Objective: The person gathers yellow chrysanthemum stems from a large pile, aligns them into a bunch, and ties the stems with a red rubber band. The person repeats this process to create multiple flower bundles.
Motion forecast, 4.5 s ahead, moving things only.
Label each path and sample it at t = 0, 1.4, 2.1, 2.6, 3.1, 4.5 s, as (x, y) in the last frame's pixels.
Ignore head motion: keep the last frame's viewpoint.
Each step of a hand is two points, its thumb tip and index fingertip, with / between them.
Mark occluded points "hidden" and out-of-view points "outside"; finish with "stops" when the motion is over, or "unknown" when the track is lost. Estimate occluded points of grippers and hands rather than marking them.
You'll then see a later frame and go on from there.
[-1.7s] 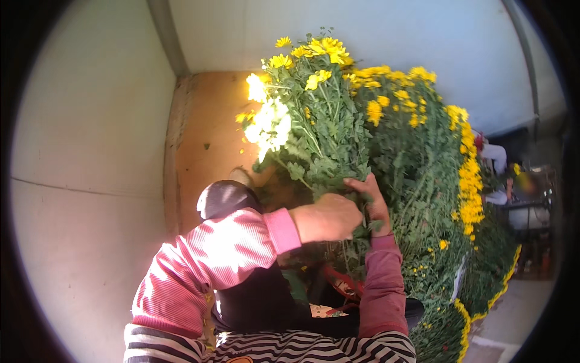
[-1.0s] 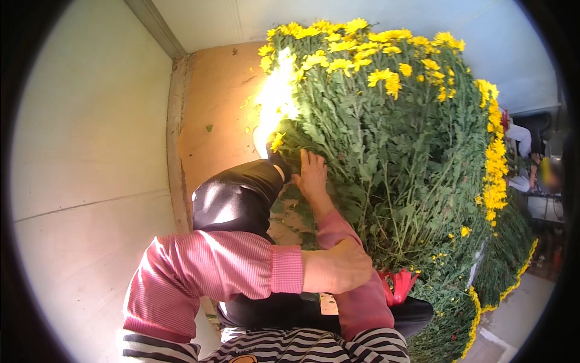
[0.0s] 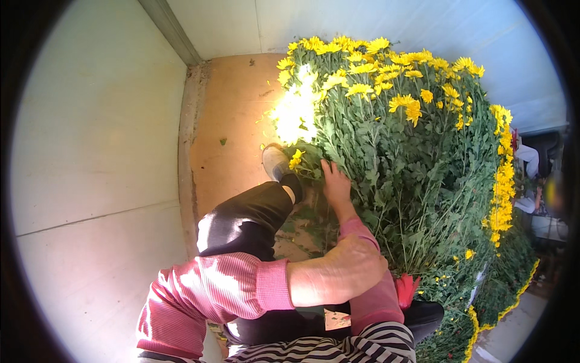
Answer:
yellow chrysanthemum stem: (317, 195) (419, 221) (436, 235) (439, 234) (437, 251) (433, 236)
left hand: (362, 274)/(370, 263) (433, 224)/(438, 208) (458, 236)/(466, 219) (470, 229)/(473, 223) (463, 250)/(470, 243) (471, 232)/(474, 228)
right hand: (330, 183)/(324, 161) (406, 216)/(413, 207) (447, 249)/(450, 244) (395, 278)/(398, 271) (462, 253)/(472, 248) (435, 260)/(439, 252)

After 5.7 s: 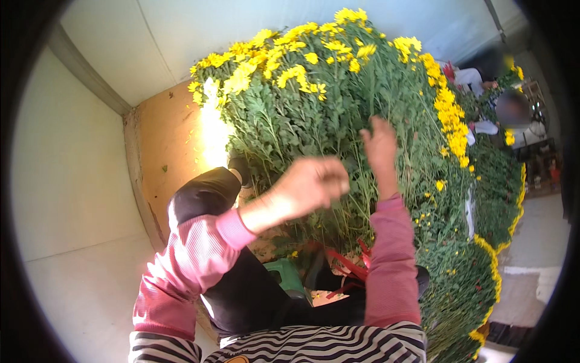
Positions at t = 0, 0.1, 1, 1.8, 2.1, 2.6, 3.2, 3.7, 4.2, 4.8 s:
yellow chrysanthemum stem: (372, 109) (362, 100) hidden hidden hidden hidden hidden hidden hidden hidden
bunch of yellow chrysanthemums: hidden hidden (354, 161) (367, 172) (355, 183) (360, 185) (337, 159) (341, 147) (261, 144) (243, 147)
left hand: (346, 187)/(346, 186) (336, 208)/(335, 200) (358, 144)/(357, 136) (375, 159)/(377, 144) (368, 154)/(366, 148) (375, 151)/(373, 150) (333, 102)/(327, 104) (353, 113)/(351, 100) (256, 92)/(273, 97) (233, 104)/(249, 109)
right hand: (366, 129)/(374, 120) (322, 139)/(332, 131) (357, 169)/(367, 154) (386, 148)/(392, 142) (362, 185)/(370, 179) (376, 165)/(383, 155) (367, 254)/(370, 240) (340, 195)/(338, 185) (272, 193)/(258, 205) (314, 143)/(313, 148)

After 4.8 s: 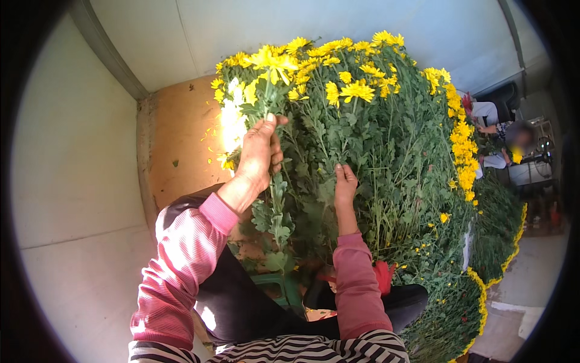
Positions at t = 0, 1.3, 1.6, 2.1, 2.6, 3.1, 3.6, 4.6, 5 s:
bunch of yellow chrysanthemums: (274, 163) (312, 149) (318, 158) (304, 154) (256, 163) (211, 162) (261, 151) (324, 160) (326, 160)
left hand: (271, 117)/(286, 125) (317, 128)/(311, 116) (329, 150)/(333, 140) (307, 135)/(294, 121) (254, 122)/(262, 136) (196, 114)/(200, 125) (265, 107)/(267, 116) (356, 159)/(348, 136) (345, 150)/(339, 139)
right hand: (337, 165)/(335, 169) (330, 181)/(331, 171) (356, 131)/(372, 121) (399, 193)/(398, 178) (268, 229)/(267, 223) (296, 168)/(309, 158) (334, 180)/(333, 186) (368, 127)/(373, 110) (372, 149)/(371, 140)

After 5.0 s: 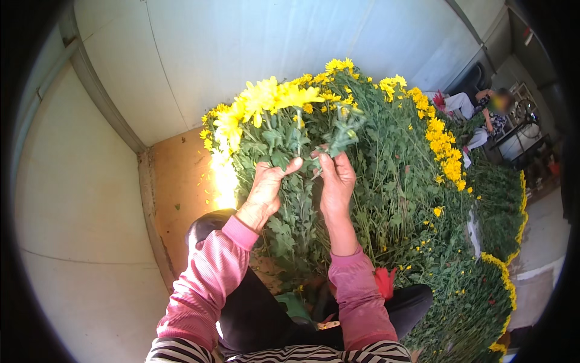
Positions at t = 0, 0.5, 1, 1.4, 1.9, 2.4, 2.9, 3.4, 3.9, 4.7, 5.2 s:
bunch of yellow chrysanthemums: (288, 172) (287, 173) (270, 174) (201, 197) (251, 181) (269, 175) (246, 176) (247, 172) (249, 165) (267, 172) (260, 165)
left hand: (300, 160)/(296, 155) (305, 152)/(300, 148) (270, 150)/(271, 152) (186, 161)/(190, 169) (246, 146)/(252, 150) (256, 142)/(252, 146) (238, 145)/(237, 145) (245, 154)/(246, 155) (251, 157)/(253, 158) (273, 150)/(277, 157) (263, 146)/(267, 159)
right hand: (323, 156)/(321, 149) (336, 215)/(341, 198) (283, 217)/(283, 205) (330, 184)/(338, 176) (326, 188)/(327, 183) (317, 208)/(321, 199) (338, 183)/(343, 177) (352, 155)/(364, 145) (349, 148)/(351, 145) (316, 166)/(327, 152) (334, 130)/(341, 126)

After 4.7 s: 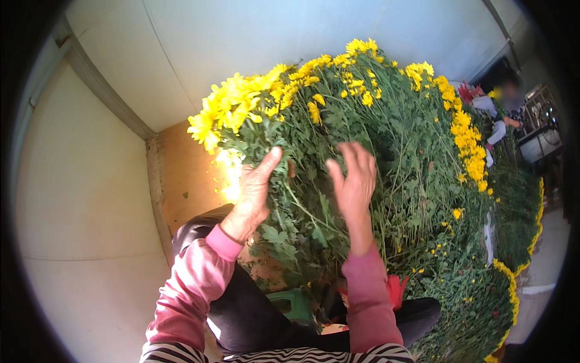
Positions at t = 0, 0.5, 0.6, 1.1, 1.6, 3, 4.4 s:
bunch of yellow chrysanthemums: (272, 172) (264, 164) (264, 160) (275, 173) (243, 180) (241, 165) (266, 172)
left hand: (278, 148)/(284, 155) (267, 143)/(273, 156) (268, 138)/(274, 151) (260, 138)/(297, 151) (227, 140)/(245, 145) (233, 130)/(238, 141) (262, 133)/(280, 140)
right hand: (331, 164)/(344, 148) (354, 120)/(362, 115) (356, 123)/(360, 118) (320, 181)/(321, 171) (310, 238)/(316, 223) (374, 124)/(374, 117) (305, 156)/(305, 131)

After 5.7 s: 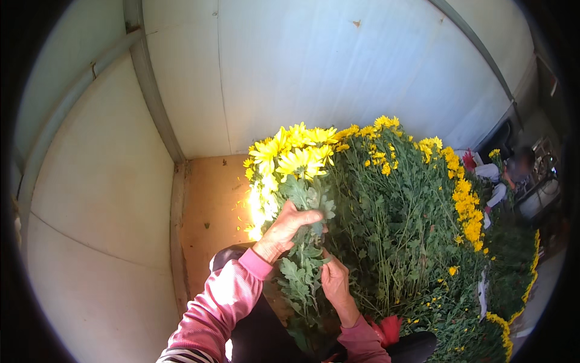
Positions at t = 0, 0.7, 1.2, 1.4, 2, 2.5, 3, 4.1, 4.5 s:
bunch of yellow chrysanthemums: (304, 218) (312, 228) (317, 230) (311, 227) (316, 228) (309, 230) (252, 235) (249, 213) (245, 221)
yellow chrysanthemum stem: hidden hidden hidden hidden hidden hidden hidden (379, 195) (391, 180)
left hand: (319, 211)/(321, 200) (330, 239)/(333, 209) (332, 243)/(340, 211) (320, 226)/(330, 207) (327, 251)/(339, 225) (318, 242)/(328, 218) (252, 202)/(258, 205) (258, 189)/(247, 188) (253, 186)/(255, 189)
right hand: (323, 264)/(321, 250) (330, 202)/(338, 185) (331, 211)/(344, 205) (342, 222)/(351, 216) (328, 207)/(335, 201) (316, 216)/(326, 202) (275, 301)/(275, 294) (371, 211)/(373, 205) (390, 196)/(388, 189)

